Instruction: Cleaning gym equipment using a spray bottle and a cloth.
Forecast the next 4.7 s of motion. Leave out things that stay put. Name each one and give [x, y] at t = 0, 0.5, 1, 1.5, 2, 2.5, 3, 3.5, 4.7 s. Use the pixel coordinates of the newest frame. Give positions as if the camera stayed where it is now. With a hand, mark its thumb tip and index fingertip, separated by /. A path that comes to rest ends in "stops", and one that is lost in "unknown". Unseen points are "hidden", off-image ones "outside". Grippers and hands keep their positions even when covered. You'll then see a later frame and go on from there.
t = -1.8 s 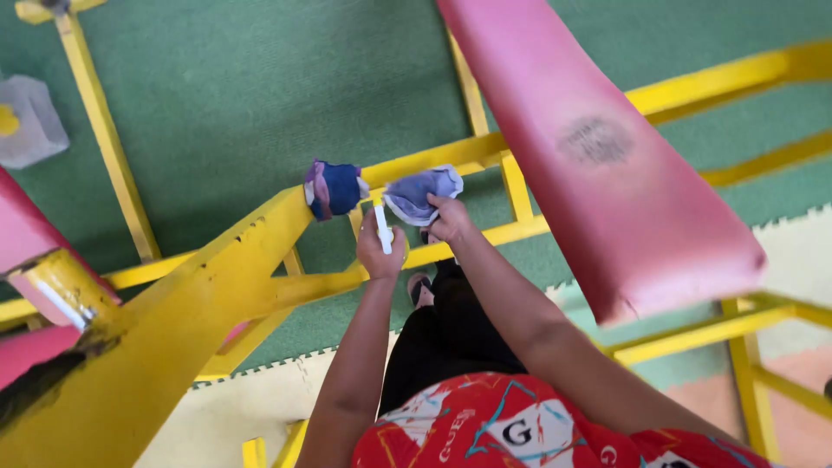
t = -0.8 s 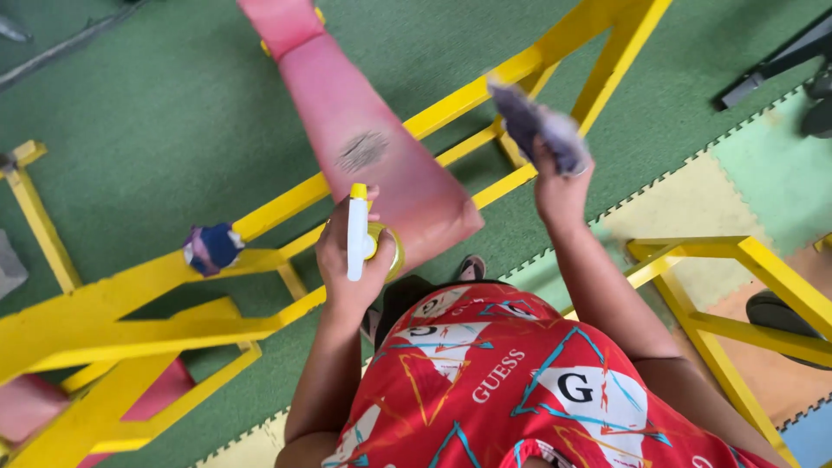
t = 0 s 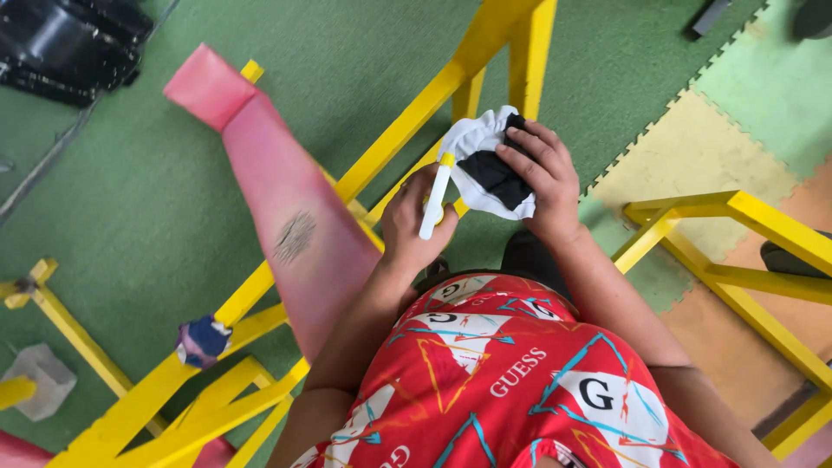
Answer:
yellow spray bottle with white trigger head: [437, 202] [604, 100] outside outside outside outside outside outside outside
round purple and black cloth with white edging: [489, 165] [674, 64] outside outside outside outside outside outside outside
left hand: [446, 204]/[438, 166] [609, 105]/[612, 64] outside outside outside outside outside outside outside
right hand: [505, 173]/[502, 145] [697, 75]/[687, 47] outside outside outside outside outside outside outside

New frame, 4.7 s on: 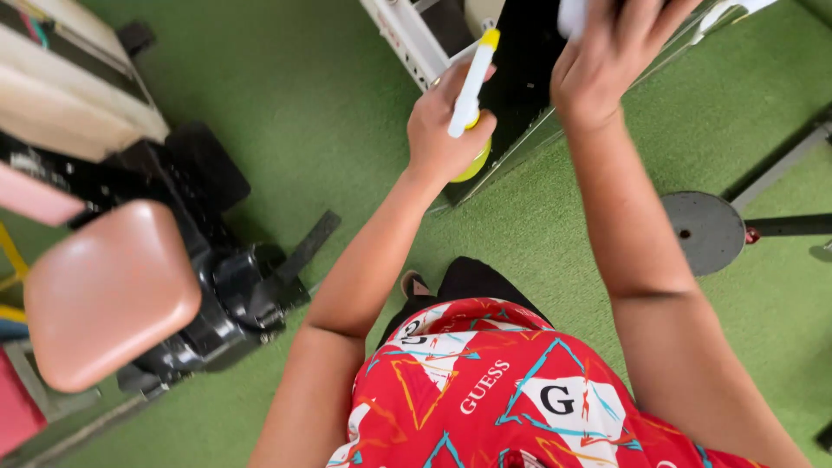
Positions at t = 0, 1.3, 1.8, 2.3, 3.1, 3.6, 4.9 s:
yellow spray bottle with white trigger head: [471, 110] [410, 23] [406, 24] [417, 38] [457, 99] [472, 183] [528, 137]
round purple and black cloth with white edging: [573, 16] [505, 90] [525, 59] [563, 48] [505, 134] [547, 161] [637, 35]
left hand: [484, 111]/[489, 63] [416, 32]/outside [414, 36]/outside [424, 52]/[450, 21] [460, 111]/[479, 80] [469, 192]/[484, 165] [542, 141]/[553, 100]
right hand: [599, 24]/outside [491, 93]/[494, 71] [497, 56]/[501, 38] [581, 63]/[592, 70] [486, 150]/[486, 127] [561, 168]/[551, 147] [602, 57]/[632, 23]

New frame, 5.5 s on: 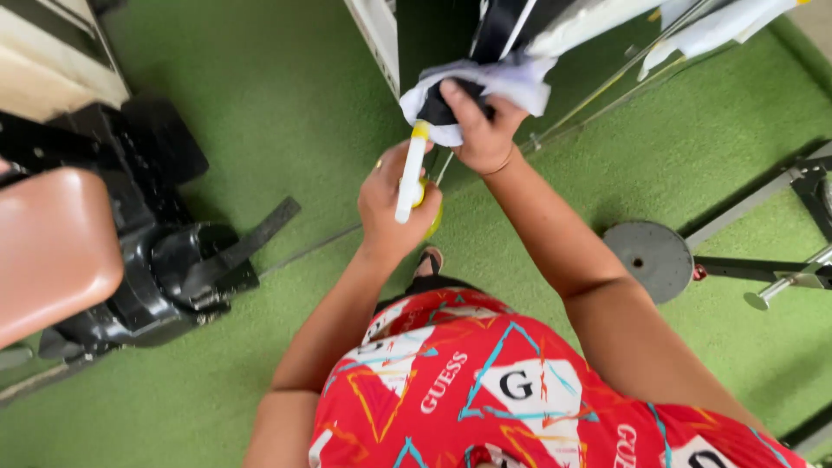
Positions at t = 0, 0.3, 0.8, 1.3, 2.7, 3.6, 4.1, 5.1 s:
yellow spray bottle with white trigger head: [415, 182] [421, 194] [453, 231] [483, 180] [517, 139] [553, 113] [560, 112] [611, 96]
round purple and black cloth with white edging: [473, 94] [476, 63] [487, 146] [494, 115] [565, 61] [608, 51] [607, 51] [622, 41]
left hand: [427, 185]/[422, 144] [428, 203]/[418, 164] [460, 240]/[451, 204] [489, 191]/[479, 157] [525, 140]/[513, 109] [560, 117]/[560, 83] [566, 119]/[568, 82] [616, 92]/[605, 66]
right hand: [448, 96]/[454, 82] [461, 95]/[476, 62] [476, 166]/[465, 147] [476, 131]/[470, 113] [541, 82]/[537, 72] [583, 83]/[590, 67] [571, 84]/[581, 74] [612, 73]/[604, 64]

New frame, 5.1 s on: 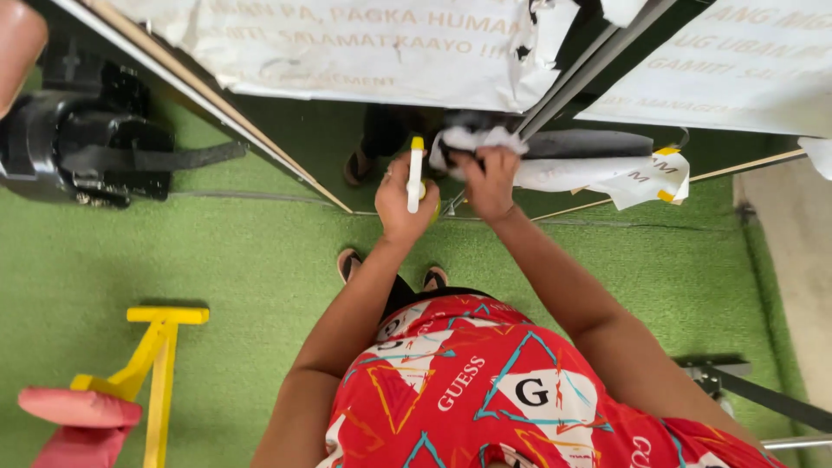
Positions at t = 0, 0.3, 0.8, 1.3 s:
yellow spray bottle with white trigger head: [417, 181] [410, 181] [345, 188] [247, 168]
round purple and black cloth with white edging: [476, 144] [465, 147] [418, 141] [307, 117]
left hand: [427, 181]/[418, 150] [423, 182]/[408, 150] [359, 188]/[341, 155] [261, 175]/[237, 136]
right hand: [459, 168]/[452, 155] [464, 161]/[448, 147] [419, 169]/[397, 153] [306, 146]/[279, 127]

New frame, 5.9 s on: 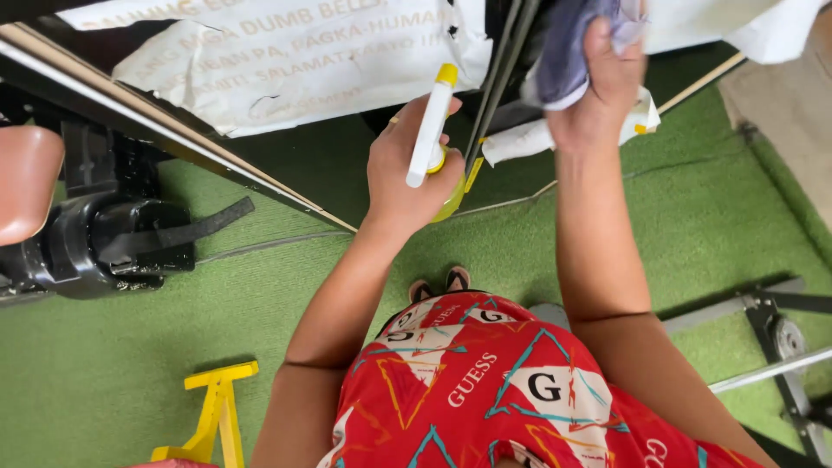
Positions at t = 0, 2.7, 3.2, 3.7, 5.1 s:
yellow spray bottle with white trigger head: [435, 143] outside outside [807, 83] [750, 101]
round purple and black cloth with white edging: [582, 45] hidden hidden hidden [763, 37]
left hand: [452, 149]/[450, 99] outside outside [810, 107]/outside [751, 114]/[775, 68]

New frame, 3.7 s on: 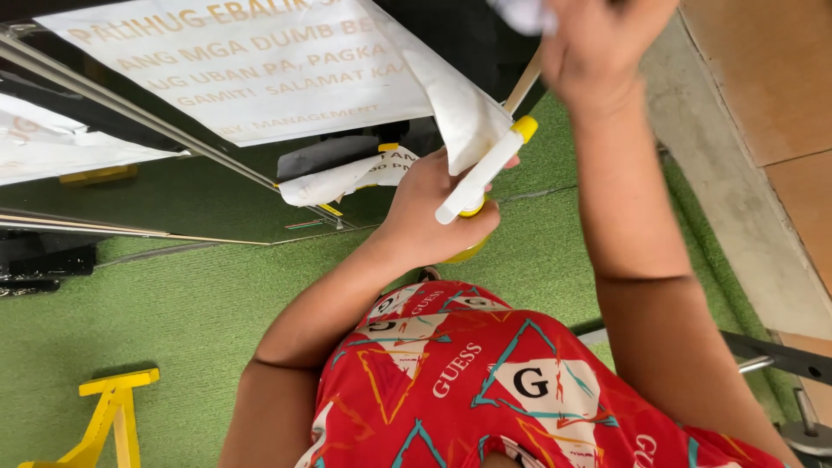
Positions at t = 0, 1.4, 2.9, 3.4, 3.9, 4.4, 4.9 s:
yellow spray bottle with white trigger head: [480, 182] [477, 182] [341, 208] [304, 227] [298, 240] [250, 233] [216, 234]
round purple and black cloth with white edging: hidden [546, 100] [395, 138] [356, 169] [329, 184] [388, 137] [390, 139]
left hand: [488, 206]/[512, 164] [483, 194]/[494, 152] [353, 211]/[339, 182] [310, 234]/[300, 202] [301, 249]/[296, 222] [257, 243]/[247, 210] [224, 245]/[215, 212]

